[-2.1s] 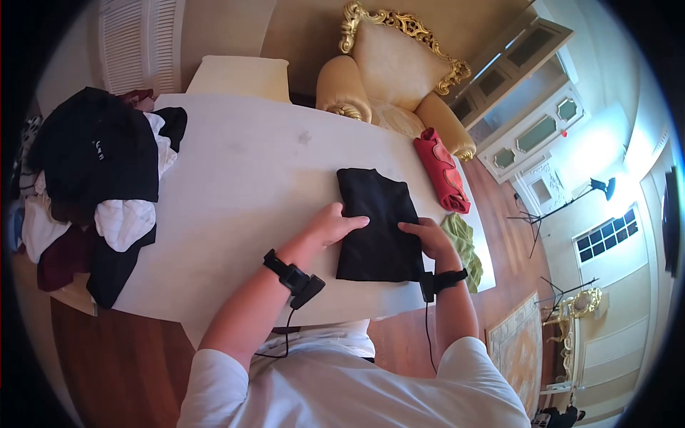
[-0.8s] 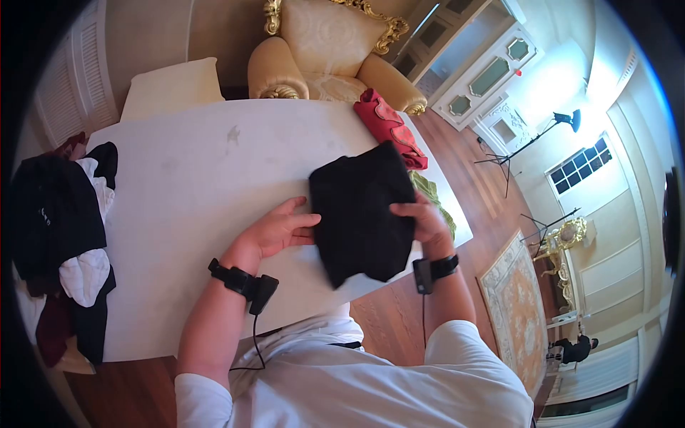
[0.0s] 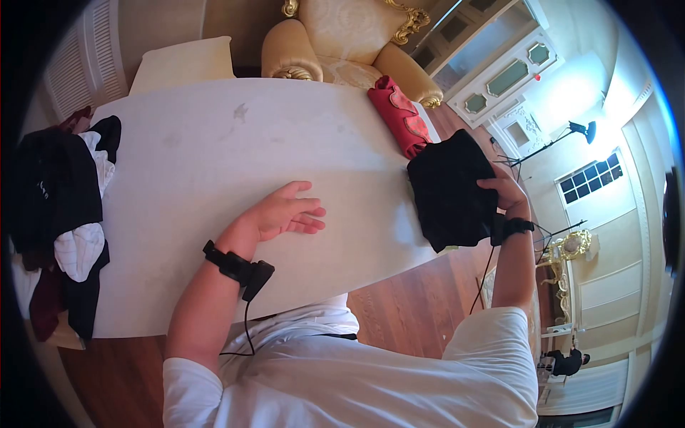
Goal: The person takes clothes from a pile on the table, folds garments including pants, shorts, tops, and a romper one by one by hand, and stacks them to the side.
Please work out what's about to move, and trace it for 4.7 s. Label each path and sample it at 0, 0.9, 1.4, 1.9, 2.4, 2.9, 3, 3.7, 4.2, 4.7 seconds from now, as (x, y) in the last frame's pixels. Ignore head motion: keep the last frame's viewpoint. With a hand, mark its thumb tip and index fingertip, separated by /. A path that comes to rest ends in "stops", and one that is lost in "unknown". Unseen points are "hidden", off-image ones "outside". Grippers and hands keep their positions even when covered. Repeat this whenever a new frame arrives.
folded black garment: (452, 193) (441, 208) (442, 211) (433, 210) stops
right hand: (479, 183)/(470, 162) (467, 215)/(467, 209) (466, 210)/(475, 211) (426, 172)/(436, 163) (418, 170)/(430, 161) (425, 237)/(445, 203) (424, 246)/(442, 208) (436, 246)/(438, 210) (438, 234)/(444, 206) (434, 251)/(443, 213)

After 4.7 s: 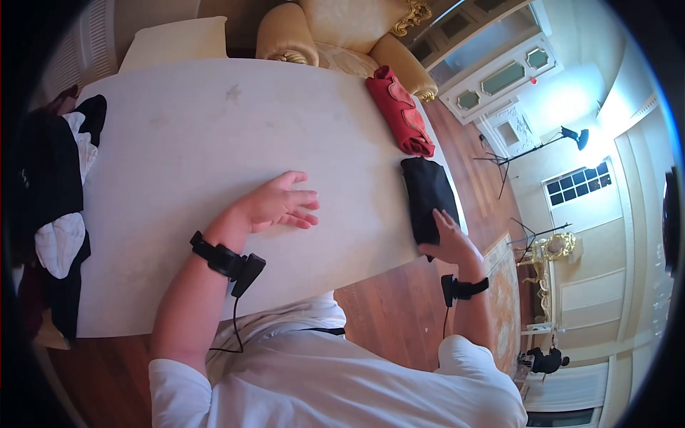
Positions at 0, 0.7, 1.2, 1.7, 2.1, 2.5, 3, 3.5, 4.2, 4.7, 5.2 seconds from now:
black top with white logo: (46, 169) (46, 169) (46, 169) (46, 169) (46, 169) (46, 169) (46, 169) (46, 169) (38, 152) (37, 158) (168, 67)
right hand: (426, 247)/(437, 209) (403, 192)/(417, 169) (424, 203)/(435, 184) (418, 187)/(436, 169) (288, 106)/(283, 102) (230, 111)/(227, 107) (224, 110)/(224, 104) (221, 112)/(221, 108) (214, 117)/(216, 113) (213, 119)/(215, 115) (191, 146)/(189, 116)

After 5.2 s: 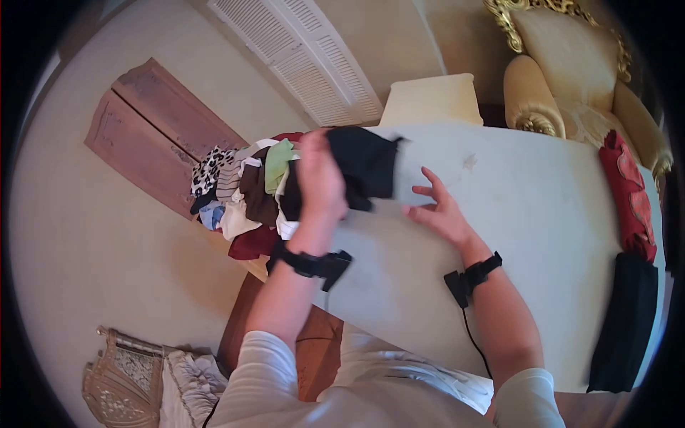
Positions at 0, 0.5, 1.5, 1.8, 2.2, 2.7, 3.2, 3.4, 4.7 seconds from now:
black top with white logo: (351, 166) (429, 198) (371, 242) (311, 231) (208, 180) stops
white striped shorts: (286, 221) (286, 221) (286, 221) (286, 221) (286, 221) (286, 221) (286, 221) (286, 221) (302, 193)
left hand: (321, 139)/(330, 128) (417, 233)/(400, 185) (371, 256)/(385, 221) (310, 242)/(323, 201) (199, 175)/(191, 166) (228, 189)/(221, 178) (221, 187)/(210, 189) (216, 191)/(208, 192) (289, 200)/(284, 191)
right hand: (411, 207)/(418, 182) (446, 183)/(427, 179) (447, 177)/(432, 185) (448, 185)/(448, 182) (458, 193)/(458, 192) (461, 190)/(459, 189) (459, 190)/(458, 190) (458, 191)/(457, 191) (452, 194)/(452, 192)

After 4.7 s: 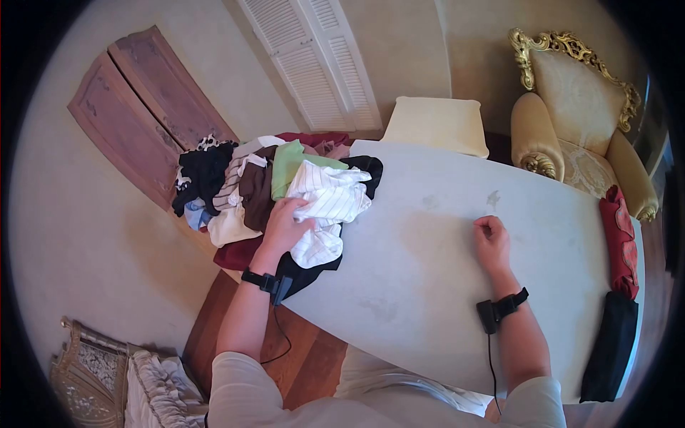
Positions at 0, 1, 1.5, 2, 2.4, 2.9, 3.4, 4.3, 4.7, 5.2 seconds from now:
white striped shorts: (326, 208) (414, 275) (460, 252) (460, 266) (453, 266) (446, 253) (453, 249) (444, 253) (470, 270) (442, 222)
left hand: (306, 213)/(300, 201) (383, 222)/(410, 212) (377, 211)/(375, 200) (415, 323)/(415, 297) (404, 316)/(405, 294) (403, 308)/(404, 292) (416, 283)/(413, 272) (447, 258)/(441, 235) (475, 234)/(480, 187) (380, 105)/(367, 99)
right hand: (479, 228)/(478, 226) (455, 242)/(434, 232) (490, 206)/(473, 200) (520, 195)/(518, 181) (483, 238)/(476, 225) (462, 290)/(454, 279) (446, 305)/(433, 265) (491, 235)/(502, 217) (490, 244)/(484, 192) (518, 213)/(519, 198)

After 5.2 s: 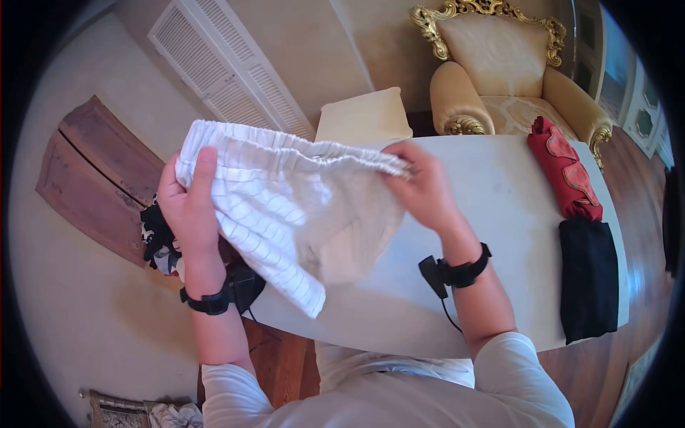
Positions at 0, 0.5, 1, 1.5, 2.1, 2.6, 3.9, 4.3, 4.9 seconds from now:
white striped shorts: (298, 209) (339, 206) (370, 242) (387, 175) (343, 282) (355, 173) (389, 236) (356, 262) (359, 270)
left hand: (209, 149)/(209, 146) (216, 174)/(216, 165) (224, 211)/(235, 182) (240, 132)/(234, 117) (255, 271)/(249, 252) (225, 91)/(224, 75) (357, 304)/(350, 268) (332, 320)/(333, 290) (362, 364)/(359, 333)
right hand: (383, 178)/(382, 165) (442, 130)/(439, 122) (501, 158)/(481, 136) (537, 137)/(550, 121) (446, 299)/(434, 273) outside (457, 306)/(474, 266) (420, 292)/(415, 262) (424, 259)/(414, 233)

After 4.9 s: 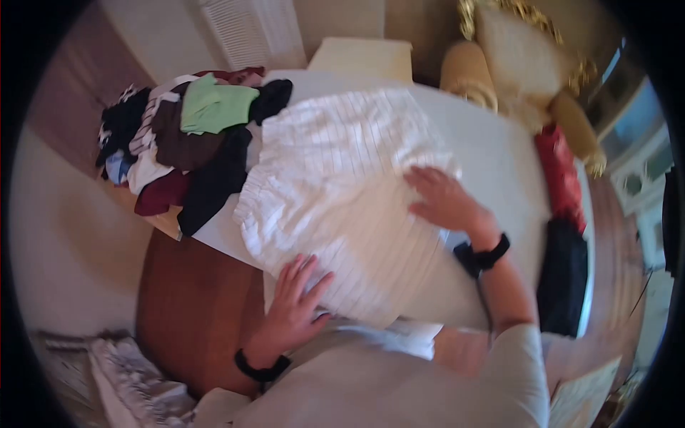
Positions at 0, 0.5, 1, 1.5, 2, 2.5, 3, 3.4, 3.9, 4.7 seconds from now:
white striped shorts: (345, 201) (371, 205) (383, 182) (385, 185) (389, 187) (387, 183) (384, 180) (381, 179) (382, 179) (405, 186)
left hand: (328, 314)/(332, 276) (355, 309)/(373, 288) (318, 216)/(337, 212) (332, 258)/(343, 245) (355, 299)/(374, 266) (330, 233)/(344, 230) (325, 228)/(315, 197) (355, 258)/(346, 220) (356, 260)/(345, 220) (378, 226)/(372, 186)
right hand: (415, 208)/(411, 177) (421, 212)/(417, 185) (424, 215)/(414, 190) (431, 237)/(423, 215) (426, 228)/(421, 223) (440, 215)/(434, 209) (440, 206)/(435, 199) (441, 198)/(442, 184) (433, 189)/(435, 176) (457, 191)/(462, 177)

